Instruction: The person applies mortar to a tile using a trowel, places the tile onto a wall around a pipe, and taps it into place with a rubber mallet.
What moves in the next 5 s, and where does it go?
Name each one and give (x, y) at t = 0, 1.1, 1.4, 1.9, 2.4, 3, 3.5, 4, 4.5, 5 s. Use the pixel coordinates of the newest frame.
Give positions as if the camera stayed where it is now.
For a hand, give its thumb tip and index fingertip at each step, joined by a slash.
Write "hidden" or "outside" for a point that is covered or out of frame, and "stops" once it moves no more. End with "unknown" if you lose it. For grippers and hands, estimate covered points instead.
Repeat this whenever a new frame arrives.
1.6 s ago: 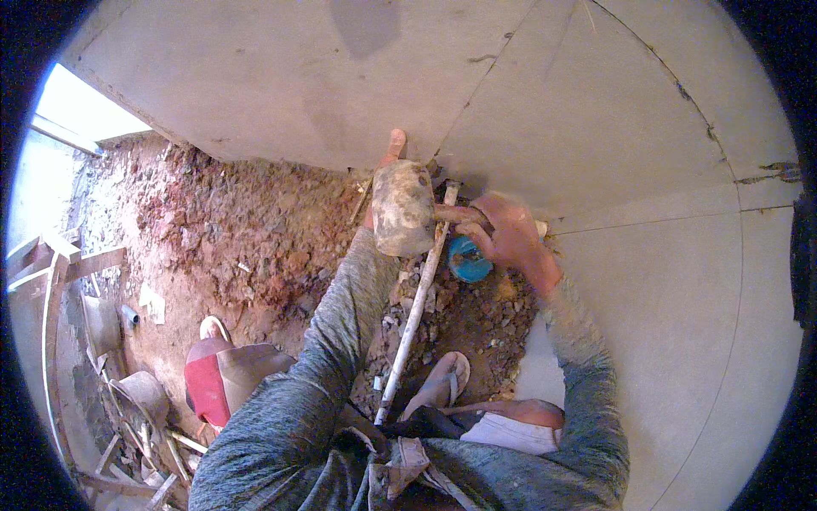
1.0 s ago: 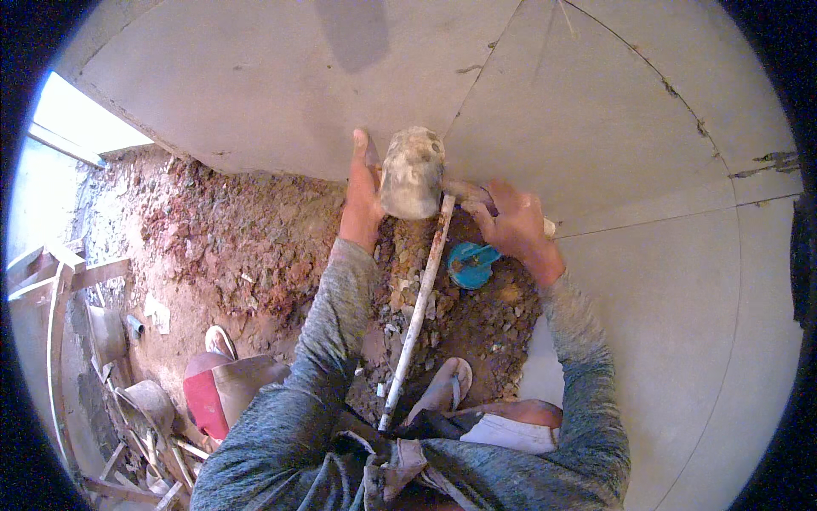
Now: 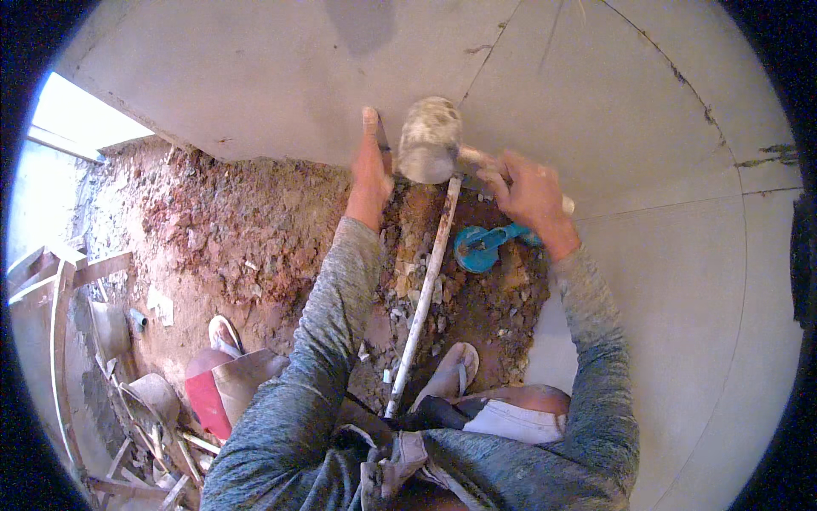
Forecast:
rubber mallet with wooden handle: (454, 151) (399, 222) (402, 210) (411, 182) (407, 218) (410, 204) (420, 192) (411, 209) (421, 192) (416, 203)
left hand: (368, 116)/(378, 127) (378, 113)/(298, 95) (377, 114)/(296, 98) (405, 121)/(306, 97) stops
right hand: (480, 178)/(504, 176) (412, 218)/(426, 205) (418, 207)/(436, 198) (424, 197)/(444, 188) (425, 218)/(430, 203) (426, 211)/(443, 202) (436, 203)/(443, 194) (429, 211)/(443, 200) (433, 204)/(422, 197) (436, 212)/(446, 206)

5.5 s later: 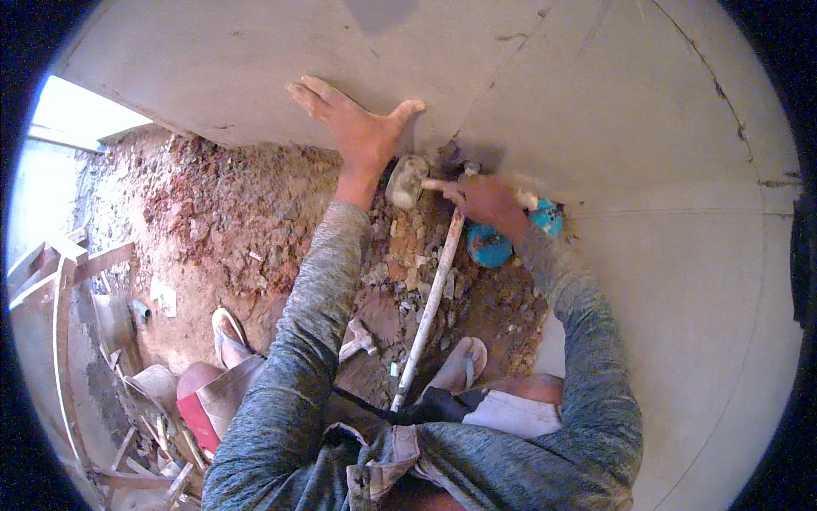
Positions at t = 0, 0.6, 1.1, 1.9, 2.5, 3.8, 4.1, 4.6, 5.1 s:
rubber mallet with wooden handle: (431, 185) (433, 171) (433, 181) (446, 234) (456, 261) (452, 272) (452, 270) (451, 210) (438, 178)
left hand: (420, 106)/(305, 81) (421, 106)/(307, 80) (422, 106)/(307, 80) (416, 112)/(328, 94) (423, 163)/(429, 156) (435, 137)/(451, 125) (421, 114)/(436, 114) (429, 112)/(399, 119) (425, 126)/(397, 127)
right hand: (448, 200)/(462, 190) (452, 192)/(468, 178) (453, 196)/(470, 181) (472, 248)/(489, 237) (478, 274)/(496, 270) (473, 281)/(471, 271) (474, 281)/(471, 270) (474, 233)/(493, 225) (449, 197)/(464, 186)

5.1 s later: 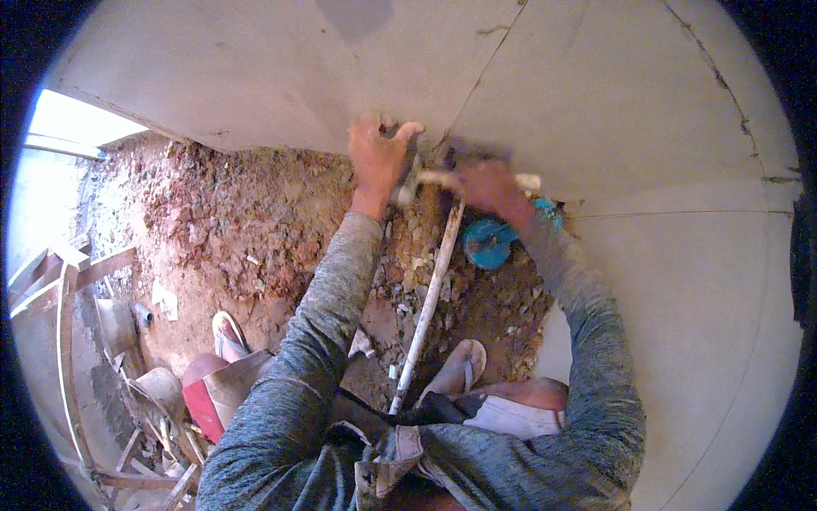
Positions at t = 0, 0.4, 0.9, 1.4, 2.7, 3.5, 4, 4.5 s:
rubber mallet with wooden handle: (431, 178) (431, 179) (424, 202) (426, 195) (429, 177) (438, 175) (445, 187) (444, 143)
right hand: (444, 197)/(459, 185) (440, 197)/(454, 185) (443, 197)/(430, 191) (443, 197)/(432, 183) (440, 196)/(460, 190) (452, 190)/(459, 179) (472, 201)/(487, 192) (481, 172)/(495, 161)

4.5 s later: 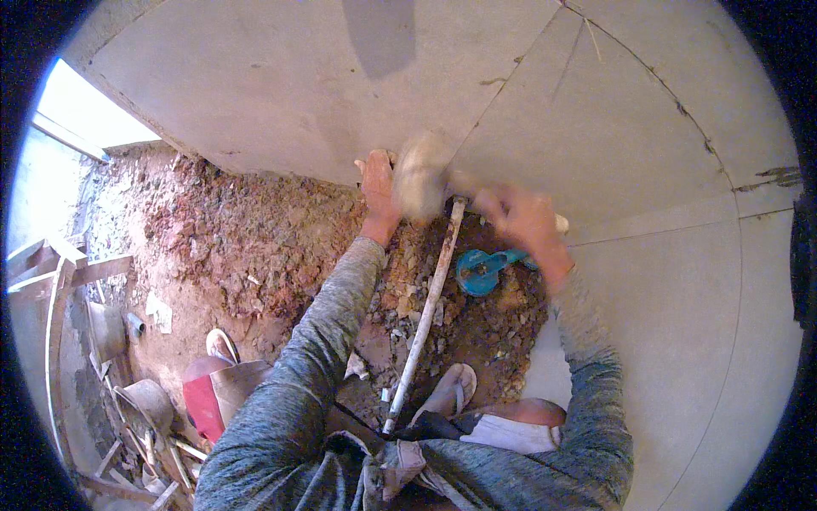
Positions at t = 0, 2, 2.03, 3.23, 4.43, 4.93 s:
rubber mallet with wooden handle: (448, 181) (497, 142) (497, 140) (361, 146) (257, 179) (240, 223)
left hand: (414, 168)/(393, 159) (475, 156)/(404, 129) (475, 155)/(406, 130) (371, 114)/(322, 135) (384, 106)/(344, 140) (372, 106)/(333, 140)
right hand: (479, 208)/(492, 200) (521, 185)/(545, 177) (519, 186)/(543, 178) (398, 180)/(424, 158) (270, 184)/(283, 164) (250, 208)/(262, 189)

